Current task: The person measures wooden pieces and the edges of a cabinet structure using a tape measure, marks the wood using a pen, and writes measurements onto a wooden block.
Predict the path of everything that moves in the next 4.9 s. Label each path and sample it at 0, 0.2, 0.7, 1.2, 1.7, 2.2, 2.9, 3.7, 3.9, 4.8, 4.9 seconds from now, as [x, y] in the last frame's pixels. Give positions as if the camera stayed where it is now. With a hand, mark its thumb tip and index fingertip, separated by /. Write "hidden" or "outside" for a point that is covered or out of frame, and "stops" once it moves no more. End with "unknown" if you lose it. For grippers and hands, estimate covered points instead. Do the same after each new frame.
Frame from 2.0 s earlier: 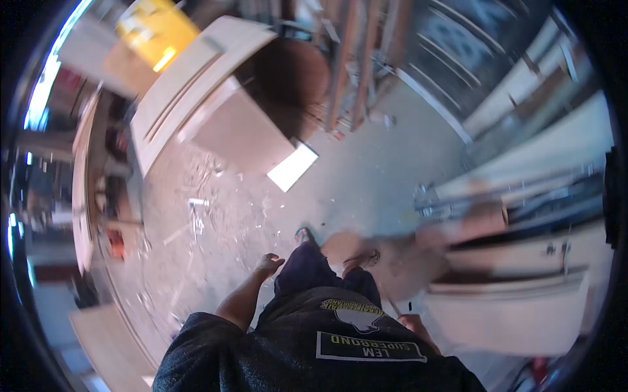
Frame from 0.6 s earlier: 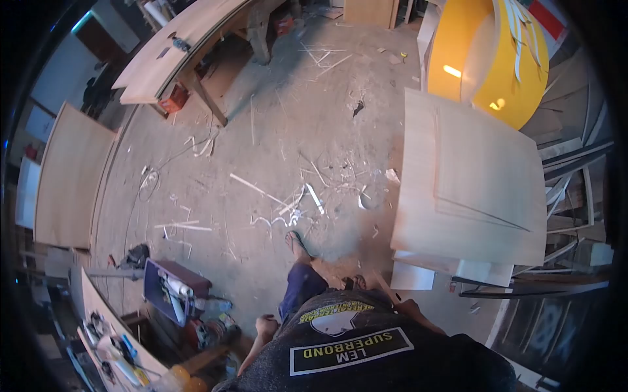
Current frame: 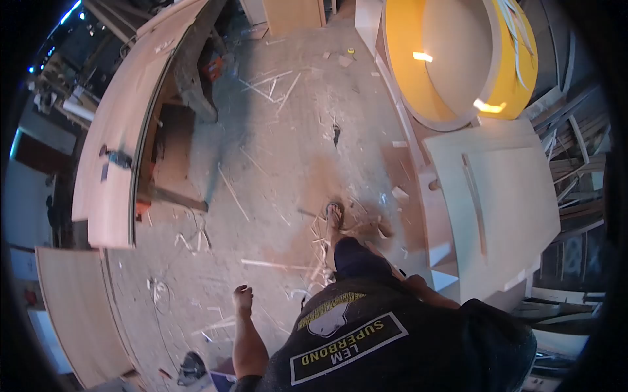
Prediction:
long thin wooden strip: [394, 269] [374, 219] [320, 94] [337, 116] [334, 33] [319, 14] [320, 3] [346, 44] [345, 49] stops
pen with black cap: hidden hidden hidden [343, 125] [339, 36] [313, 20] [329, 37] [341, 53] [344, 58] [348, 50] [347, 52]
yellow tape measure: [350, 52] [350, 52] [350, 52] [350, 52] [350, 52] [350, 52] [350, 52] [350, 52] [350, 52] [352, 40] [352, 39]
left hand: [253, 289]/[249, 285] [254, 249]/[251, 248] [245, 194]/[243, 199] [240, 60]/[238, 64] [274, 26]/[269, 29] [284, 6]/[283, 7] outside [350, 36]/[353, 36] [349, 46]/[355, 47] [354, 39]/[353, 42] [355, 38]/[352, 41]
right hand: [398, 286]/[405, 284] [384, 236]/[394, 238] [332, 105]/[340, 111] [333, 128]/[336, 131] [332, 37]/[335, 42] [304, 17]/[307, 22] [300, 0]/[303, 6] [339, 54]/[341, 55] [341, 57]/[345, 59] [345, 49]/[346, 51] [343, 52]/[344, 53]

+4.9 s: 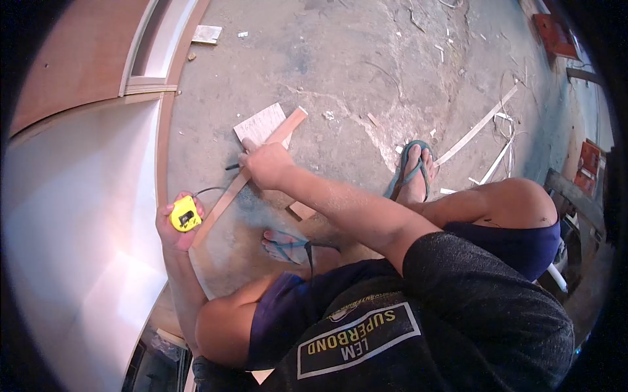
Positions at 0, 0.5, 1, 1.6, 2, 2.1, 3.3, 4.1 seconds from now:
long thin wooden strip: [242, 177] [255, 137] [241, 132] [165, 198] [228, 189] [235, 193] [241, 167] [238, 184]
pen with black cap: [238, 166] [339, 64] [360, 136] [131, 44] [277, 96] [289, 102] [255, 144] [288, 96]
yellow tape measure: [185, 214] [240, 235] [200, 172] [161, 166] [196, 169] [178, 177] [236, 195] [232, 202]
left hand: [170, 204]/[189, 198] [236, 218]/[253, 212] [189, 147]/[208, 137] [179, 170]/[173, 180] [213, 164]/[196, 165] [191, 164]/[184, 164] [234, 180]/[242, 181] [238, 192]/[231, 197]
right hand: [253, 172]/[252, 165] [344, 87]/[347, 75] [364, 166]/[368, 145] [132, 95]/[145, 72] [256, 120]/[262, 114] [271, 118]/[278, 115] [249, 178]/[245, 172] [279, 118]/[284, 115]

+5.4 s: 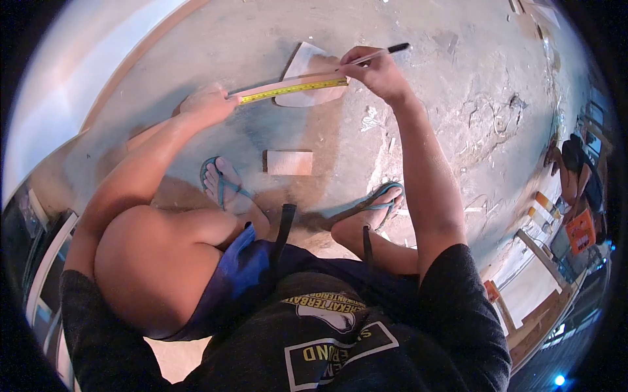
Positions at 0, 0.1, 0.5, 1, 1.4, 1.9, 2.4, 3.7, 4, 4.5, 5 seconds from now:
long thin wooden strip: [239, 96] [240, 95] [240, 95] [239, 95] [240, 95] [239, 95] [241, 94] [198, 51] outside hidden hidden
pen with black cap: [374, 55] [361, 58] [358, 64] [356, 66] [358, 65] [358, 65] [358, 67] [343, 81] [322, 21] outside outside
left hand: [237, 100]/[221, 101] [236, 99]/[219, 99] [239, 100]/[219, 99] [238, 101]/[220, 98] [236, 100]/[220, 99] [237, 99]/[221, 102] [239, 99]/[221, 102] [209, 80]/[211, 64] outside unknown
right hand: [342, 67]/[343, 65] [336, 74]/[337, 71] [333, 77]/[334, 72] [331, 78]/[332, 72] [332, 77]/[333, 72] [332, 76]/[333, 70] [333, 74]/[334, 70] [323, 80]/[330, 59] [308, 11]/[319, 1] outside/[307, 1] outside

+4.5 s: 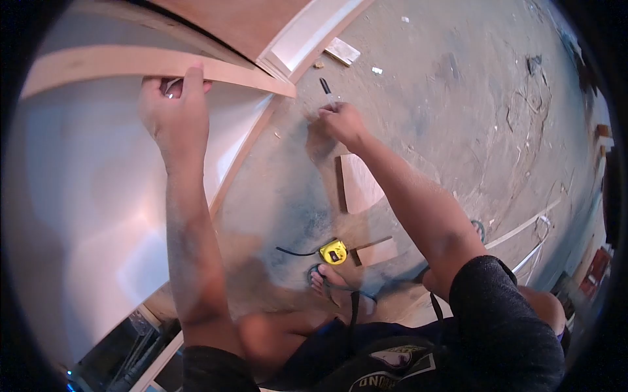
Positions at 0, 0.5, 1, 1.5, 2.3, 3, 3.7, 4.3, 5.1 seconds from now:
long thin wooden strip: [182, 66] [195, 78] [189, 80] [195, 68] [204, 49] [196, 64] [207, 66] [205, 64] [200, 63]
pen with black cap: [330, 97] [315, 93] [310, 88] stops
left hand: [197, 60]/[184, 57] [220, 72]/[206, 64] [208, 74]/[198, 62] [222, 64]/[203, 52] [237, 59]/[220, 60] [242, 56]/[219, 54] [249, 53]/[223, 49] stops
right hand: [322, 111]/[323, 116] [300, 98]/[296, 100] [294, 93]/[291, 92] stops

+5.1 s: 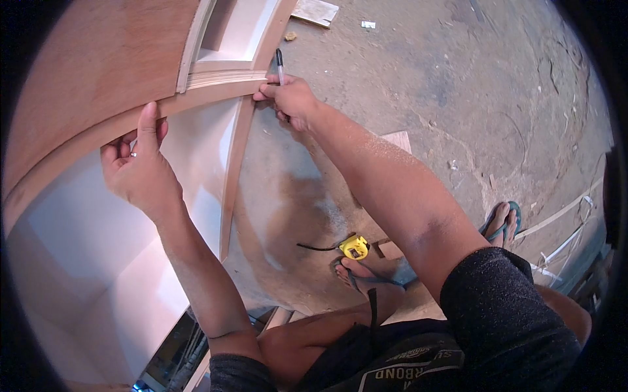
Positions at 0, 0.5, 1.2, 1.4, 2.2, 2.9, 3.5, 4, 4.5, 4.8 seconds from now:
long thin wooden strip: [128, 122] [130, 120] [132, 119] [132, 119] [130, 118] [130, 123] [133, 121] [133, 123] [128, 128] [122, 134]
pen with black cap: [281, 73] [281, 74] [280, 74] [280, 73] [280, 75] [293, 70] [245, 52] [244, 51] [264, 64] [365, 99]
right hand: [263, 87]/[262, 83] [263, 88]/[261, 81] [266, 87]/[265, 80] [266, 86]/[264, 80] [266, 90]/[264, 81] [281, 80]/[275, 83] [220, 51]/[210, 67] [229, 48]/[217, 62] [265, 44]/[258, 52] [355, 87]/[352, 104]

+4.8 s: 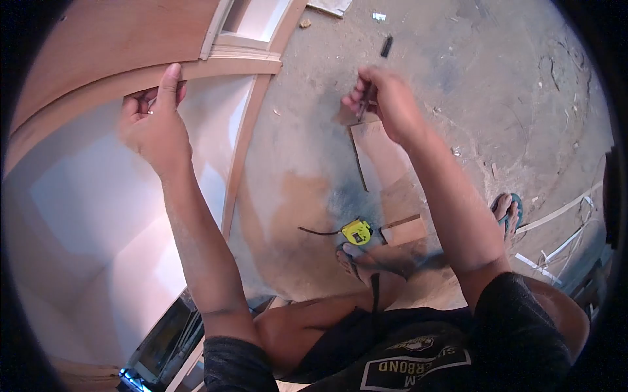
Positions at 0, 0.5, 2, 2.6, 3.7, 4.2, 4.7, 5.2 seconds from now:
long thin wooden strip: [147, 79] [163, 178] [320, 210] [323, 204] [334, 207] [335, 205] [331, 199] [328, 200]
pen with black cap: [374, 78] [384, 86] [360, 229] [387, 163] [363, 220] [423, 161] [412, 140] [418, 131]
yellow tape measure: [356, 232] [356, 232] [341, 248] [313, 233] [346, 242] [304, 231] [300, 208] [299, 207]
left hand: [173, 69]/[160, 72] [182, 167]/[175, 155] [341, 263]/[347, 239] [330, 234]/[311, 220] [362, 250]/[348, 229] [325, 229]/[302, 226] [316, 213]/[309, 201] [316, 212]/[310, 202]
right hand: [364, 67]/[361, 83] [365, 106]/[366, 101] [365, 238]/[356, 222] [401, 182]/[391, 160] [368, 248]/[364, 235] [422, 165]/[415, 147] [409, 151]/[409, 140] [399, 160]/[402, 153]

